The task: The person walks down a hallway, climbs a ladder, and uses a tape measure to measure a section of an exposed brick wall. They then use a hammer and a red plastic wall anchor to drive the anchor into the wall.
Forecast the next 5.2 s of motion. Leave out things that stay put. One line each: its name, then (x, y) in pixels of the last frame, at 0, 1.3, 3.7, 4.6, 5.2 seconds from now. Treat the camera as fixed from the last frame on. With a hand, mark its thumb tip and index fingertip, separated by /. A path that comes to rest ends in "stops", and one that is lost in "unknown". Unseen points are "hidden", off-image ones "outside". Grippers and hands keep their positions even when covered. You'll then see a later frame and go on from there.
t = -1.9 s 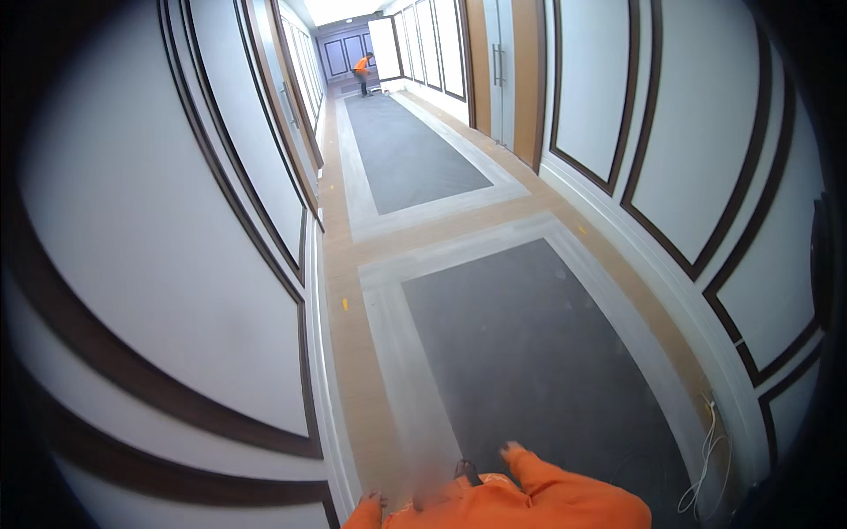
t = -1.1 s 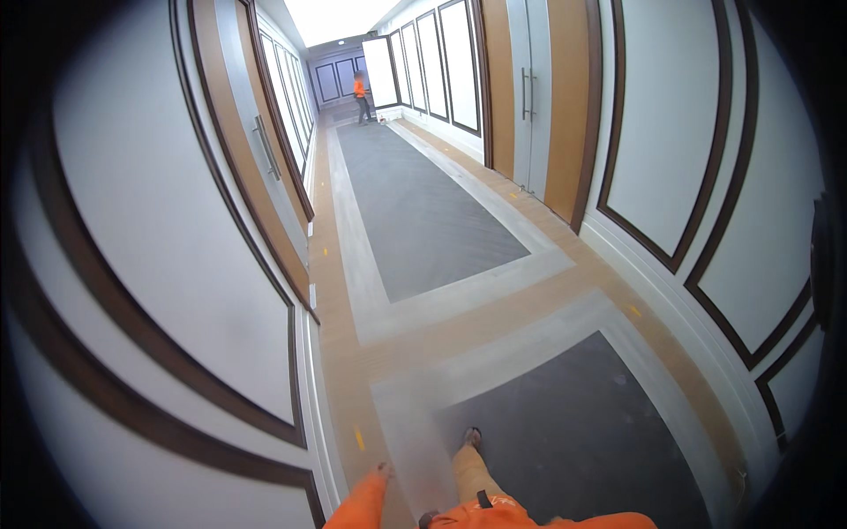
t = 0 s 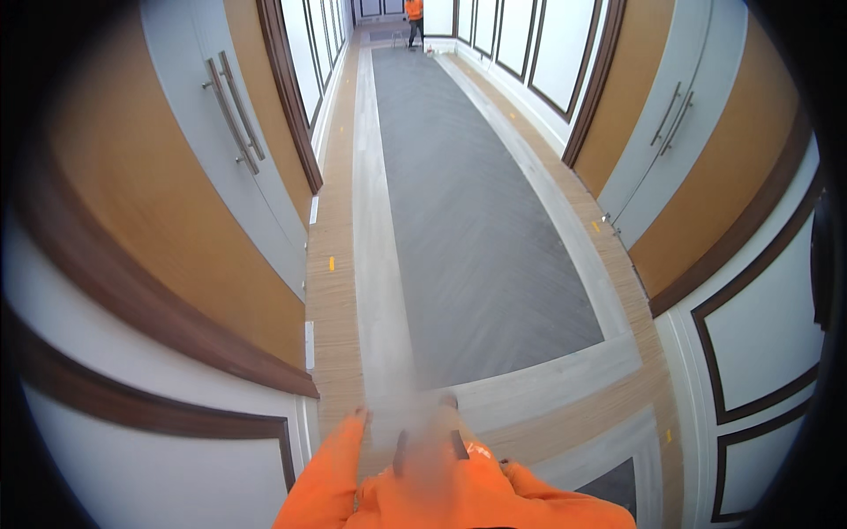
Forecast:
left hand: (367, 406)/(367, 405) (331, 153)/(331, 156) (352, 56)/(351, 57) (357, 45)/(357, 46) (363, 38)/(362, 39)
right hand: (494, 460)/(495, 461) (409, 202)/(415, 208) (386, 58)/(387, 60) (385, 46)/(387, 48) (388, 32)/(389, 33)

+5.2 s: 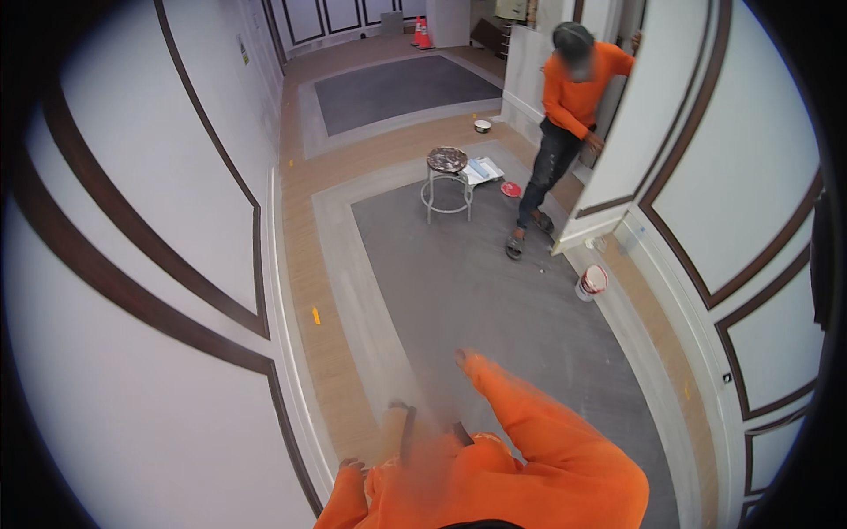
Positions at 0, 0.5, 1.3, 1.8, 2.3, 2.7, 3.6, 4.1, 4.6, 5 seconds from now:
left hand: (364, 456)/(361, 451) (314, 322)/(314, 322) (301, 197)/(302, 204) (305, 128)/(305, 132) (315, 110)/(315, 113) (321, 92)/(321, 95) (333, 67)/(333, 69) (342, 51)/(342, 52) (345, 48)/(344, 50) (352, 42)/(351, 44)
right hand: (463, 355)/(467, 352) (443, 322)/(440, 321) (352, 127)/(353, 127) (369, 148)/(374, 150) (359, 88)/(361, 89) (360, 79)/(363, 80) (361, 47)/(363, 48) (368, 53)/(369, 55) (373, 37)/(374, 38) (376, 40)/(377, 41)

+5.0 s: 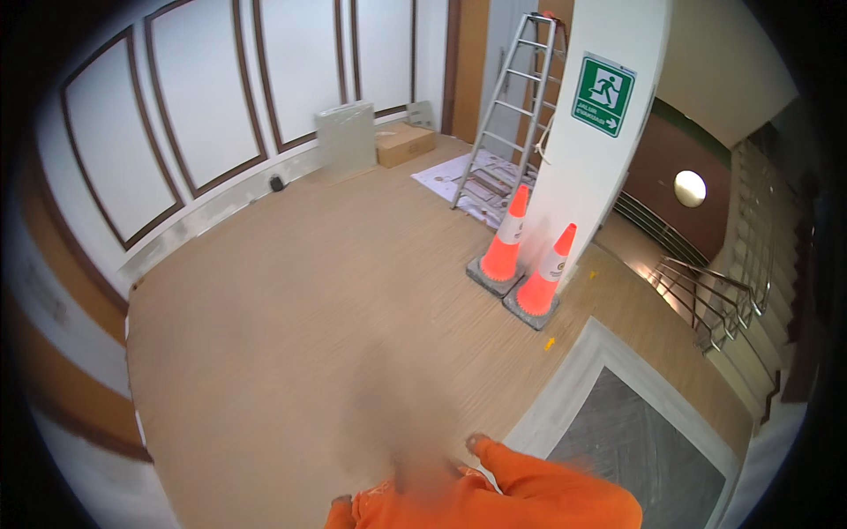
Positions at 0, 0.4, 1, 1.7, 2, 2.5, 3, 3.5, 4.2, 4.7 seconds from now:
left hand: (351, 492)/(349, 493) (331, 339)/(330, 342) (338, 255)/(337, 261) (363, 170)/(362, 173) (375, 161)/(374, 165) (419, 136)/(419, 138) (458, 134)/(458, 136) (474, 130)/(473, 133) (540, 126)/(541, 127) (567, 93)/(570, 93)
right hand: (464, 449)/(466, 445) (472, 437)/(473, 437) (412, 219)/(413, 219) (418, 201)/(420, 205) (432, 140)/(434, 142) (432, 170)/(431, 173) (498, 129)/(497, 132) (532, 62)/(532, 59) (532, 50)/(533, 51) (528, 52)/(530, 56)

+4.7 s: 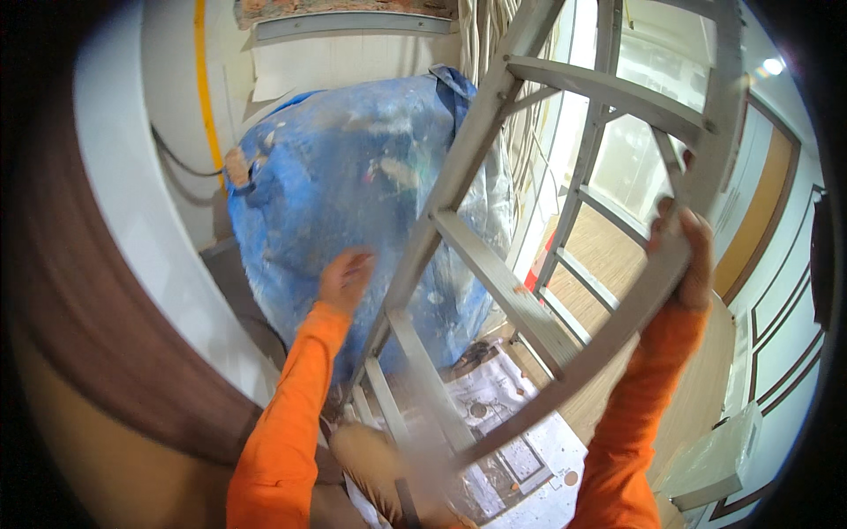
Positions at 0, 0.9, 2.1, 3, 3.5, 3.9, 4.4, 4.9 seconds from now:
left hand: (372, 264)/(373, 251) (468, 166)/(485, 188) (583, 4)/outside outside/(577, 16) (591, 4)/(584, 23) (544, 34)/(572, 70) (572, 16)/(570, 54) (601, 26)/(592, 66)
right hand: (696, 212)/(667, 207) (648, 375)/(648, 316) outside outside outside outside unknown

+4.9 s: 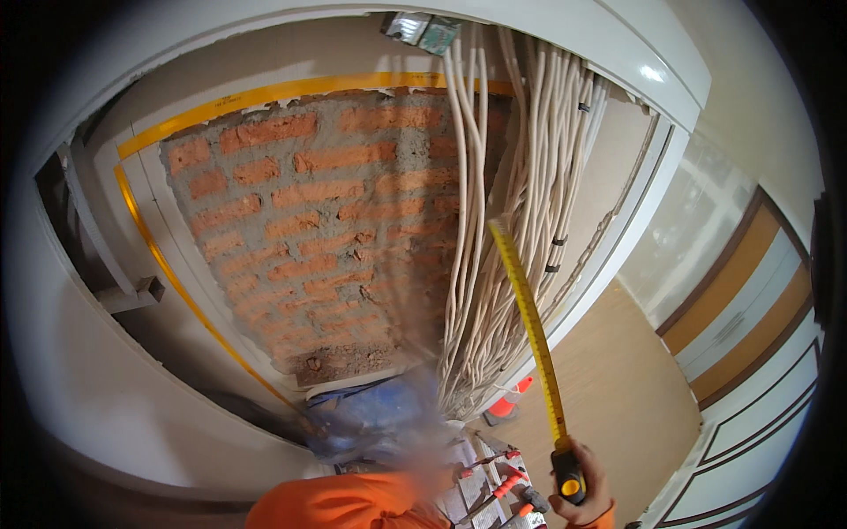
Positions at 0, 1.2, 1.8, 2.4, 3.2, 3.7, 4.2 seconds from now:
yellow and black tape measure: (569, 477) (615, 172) (629, 169) (665, 191) (677, 207) (720, 229) (694, 212)
left hand: (466, 482)/(466, 474) (460, 489)/(466, 475) (463, 356)/(463, 352) (407, 105)/(391, 94) (395, 102)/(394, 99) (386, 107)/(383, 104) (388, 105)/(385, 103)
right hand: (552, 499)/(575, 441) (663, 229)/(593, 142) (652, 225)/(617, 134) (680, 235)/(651, 145) (698, 292)/(655, 144) (718, 298)/(707, 143) (697, 295)/(681, 140)

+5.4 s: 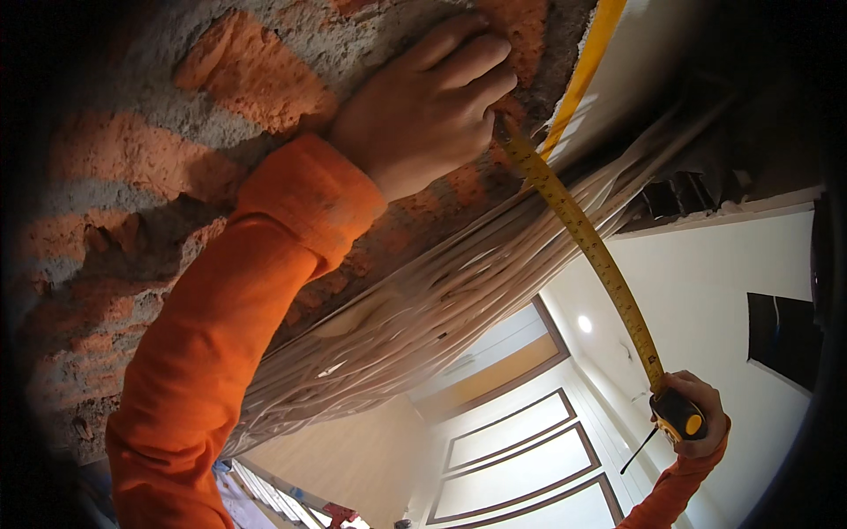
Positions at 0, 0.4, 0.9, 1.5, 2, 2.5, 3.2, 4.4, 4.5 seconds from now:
right hand: (675, 447)/(684, 373) (679, 448)/(674, 378) (670, 426)/(681, 376) (676, 438)/(689, 368) (678, 448)/(687, 370) (682, 451)/(689, 372) (669, 459)/(682, 378) (670, 434)/(682, 368) (671, 434)/(682, 368)

